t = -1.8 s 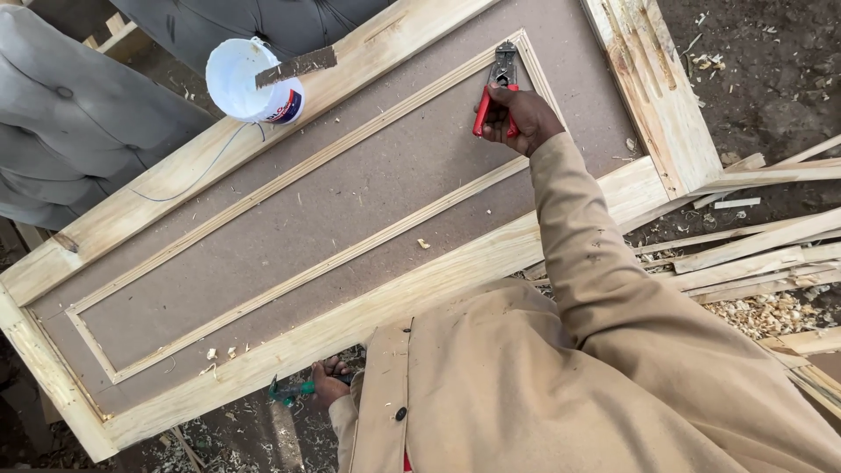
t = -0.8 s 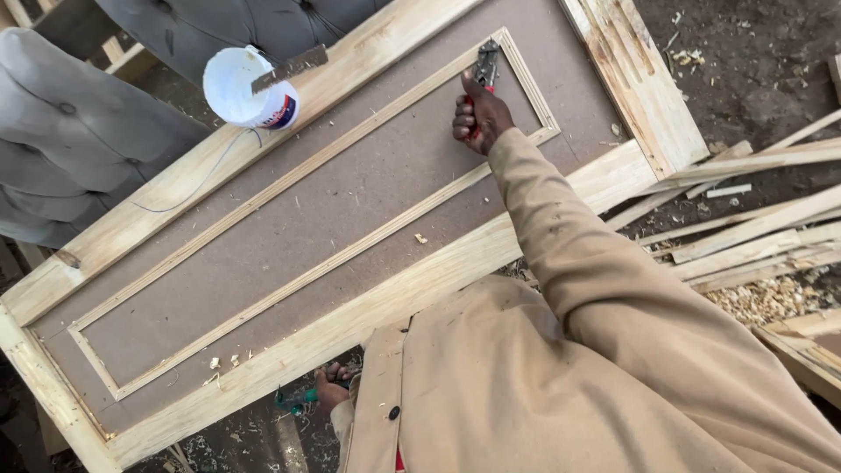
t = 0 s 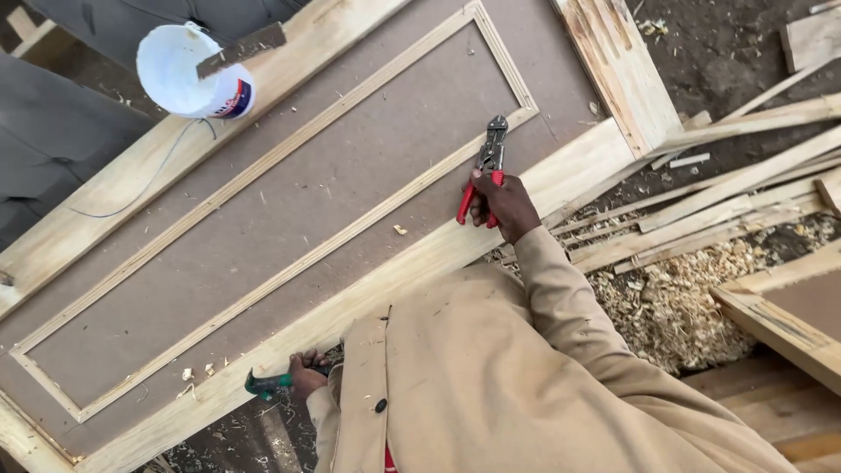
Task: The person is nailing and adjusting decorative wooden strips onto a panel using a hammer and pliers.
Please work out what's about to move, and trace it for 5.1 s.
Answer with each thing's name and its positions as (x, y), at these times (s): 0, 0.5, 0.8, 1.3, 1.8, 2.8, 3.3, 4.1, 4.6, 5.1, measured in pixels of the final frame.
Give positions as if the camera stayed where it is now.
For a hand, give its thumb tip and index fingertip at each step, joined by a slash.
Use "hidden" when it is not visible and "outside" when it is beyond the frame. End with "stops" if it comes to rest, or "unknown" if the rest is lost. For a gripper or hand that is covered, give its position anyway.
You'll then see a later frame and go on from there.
red-handled cutting pliers: (488, 168) (500, 164) (499, 160) (506, 161) (502, 163) (442, 195) (462, 184) (513, 155) (508, 147) (607, 135)
green claw hammer: (289, 378) (285, 370) (286, 374) (287, 372) (285, 373) hidden hidden (315, 320) (270, 348) (277, 345)
left hand: (296, 353)/(303, 356) (290, 346)/(299, 347) (292, 350)/(299, 351) (291, 348)/(299, 349) (290, 345)/(297, 346) (206, 165)/(219, 153) unknown
right hand: (473, 171)/(469, 192) (487, 166)/(481, 189) (491, 160)/(484, 178) (505, 144)/(488, 166) (488, 150)/(486, 176) (417, 209)/(413, 213) unknown

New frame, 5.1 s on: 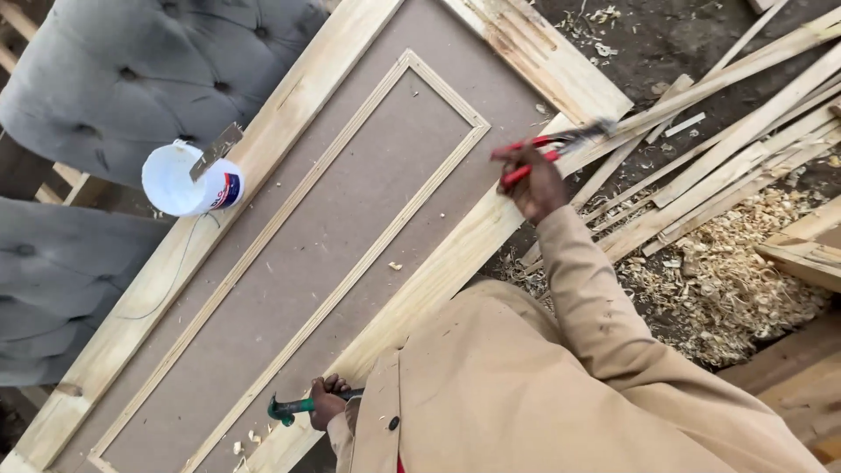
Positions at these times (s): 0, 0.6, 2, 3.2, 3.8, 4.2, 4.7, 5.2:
red-handled cutting pliers: (545, 146) (462, 162) (458, 154) (408, 95) (380, 124) (369, 160) stops
green claw hammer: (313, 403) (317, 404) (316, 401) (325, 411) (317, 395) (318, 398) (299, 369) (360, 184)
left hand: (316, 378)/(326, 382) (319, 378)/(327, 380) (321, 375)/(329, 378) (325, 385)/(332, 386) (318, 368)/(324, 372) (318, 374)/(322, 373) (300, 343)/(311, 343) (363, 173)/(376, 169)
right hand: (519, 141)/(498, 153) (462, 164)/(455, 179) (462, 142)/(446, 170) (401, 100)/(403, 117) (376, 132)/(387, 144) (389, 45)/(392, 41) (413, 19)/(423, 31) (389, 237)/(384, 206)

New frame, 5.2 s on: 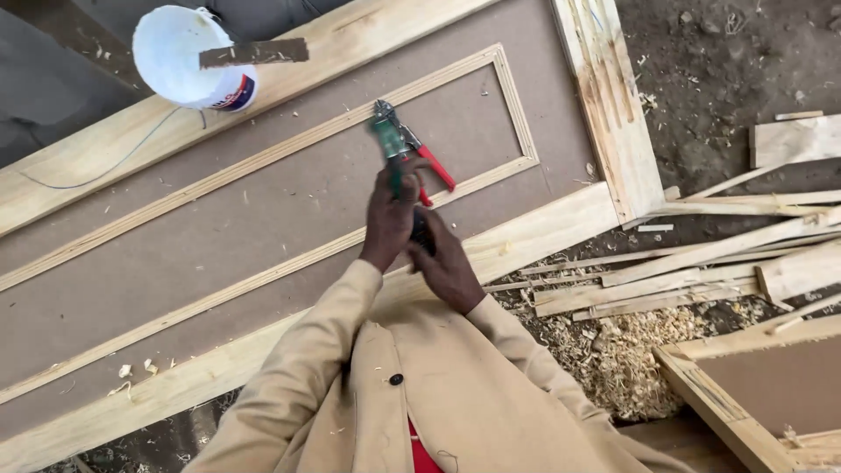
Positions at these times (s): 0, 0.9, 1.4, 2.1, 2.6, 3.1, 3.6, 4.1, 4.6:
red-handled cutting pliers: (414, 148) (382, 152) (313, 198) (299, 207) (297, 201) stops
green claw hammer: (399, 173) (544, 195) (537, 194) (546, 195) (565, 188) (577, 205) (549, 198) (553, 196) (558, 206)
left hand: (414, 168)/(423, 166) (398, 187)/(392, 181) (309, 220)/(313, 221) (293, 237)/(292, 230) unknown
right hand: (403, 241)/(409, 204) (529, 222)/(536, 228) (530, 221)/(536, 229) (534, 218)/(540, 226) (550, 216)/(572, 189) (551, 245)/(570, 215) (532, 222)/(556, 194) (535, 222)/(554, 192) (548, 233)/(560, 203)

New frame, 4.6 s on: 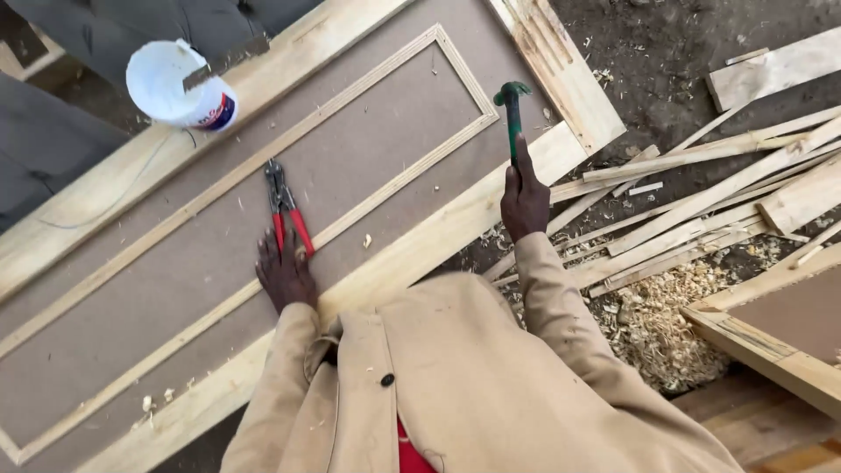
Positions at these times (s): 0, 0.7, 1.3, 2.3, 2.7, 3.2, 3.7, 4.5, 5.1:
green claw hammer: (516, 138) (499, 153) (498, 157) (474, 79) (458, 54) (454, 47) (446, 26) (446, 31) (334, 128)
right hand: (514, 166)/(517, 135) (497, 182)/(498, 159) (498, 180)/(501, 157) (478, 117)/(478, 83) (463, 88)/(457, 53) (460, 80)/(457, 52) (454, 72)/(451, 38) (443, 68)/(438, 40) (356, 149)/(335, 119)

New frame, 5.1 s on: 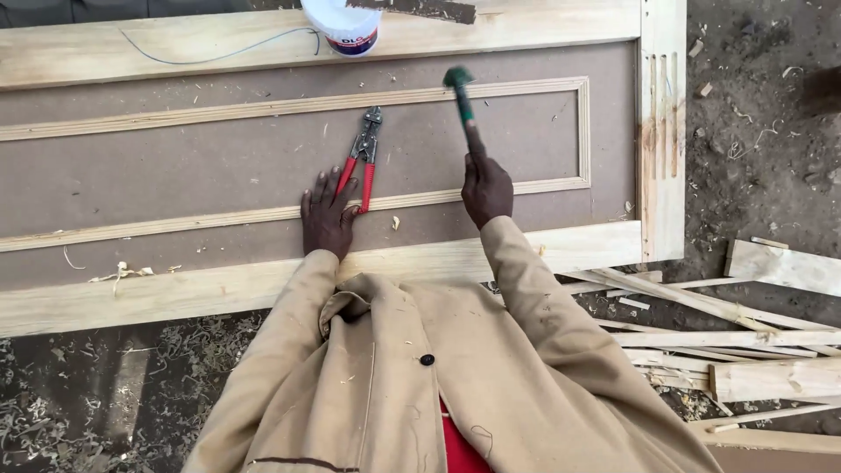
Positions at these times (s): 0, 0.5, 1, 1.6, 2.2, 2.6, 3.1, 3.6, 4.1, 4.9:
green claw hammer: (469, 124) (472, 101) (475, 98) (499, 222) (497, 224) (498, 231) (427, 243) (328, 244) (290, 249) (170, 257)
left hand: (359, 204)/(354, 177) (357, 202)/(354, 176) (359, 206)/(356, 179) (360, 201)/(356, 174) (359, 201)/(356, 174) (328, 197)/(350, 175) (295, 162)/(300, 147) (182, 233)/(171, 220) (169, 225)/(167, 216) (118, 243)/(105, 219)
right hand: (474, 152)/(476, 117) (477, 145)/(473, 110) (482, 143)/(475, 107) (499, 250)/(498, 220) (499, 256)/(498, 229) (499, 265)/(501, 238) (434, 278)/(433, 249) (338, 277)/(330, 248) (304, 280)/(296, 256) (195, 283)/(180, 257)

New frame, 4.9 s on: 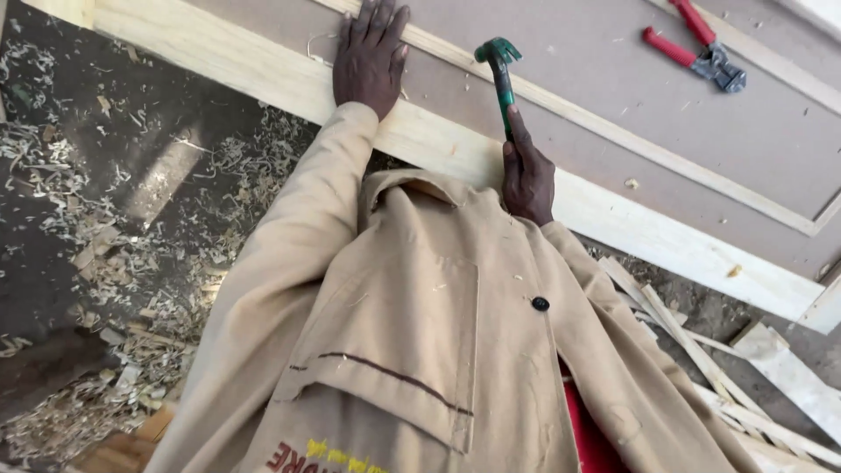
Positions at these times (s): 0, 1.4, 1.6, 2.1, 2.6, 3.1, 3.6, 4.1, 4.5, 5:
green claw hammer: (507, 102) (696, 11) (680, 2) outside outside outside outside outside outside outside
left hand: (409, 46)/(410, 9) outside (312, 3)/outside (307, 6)/outside outside (299, 5)/outside outside outside outside outside
right hand: (514, 145)/(517, 109) (656, 73)/(688, 32) (655, 53)/(678, 15) (646, 50)/(665, 16) (641, 34)/(656, 3) outside outside outside outside outside

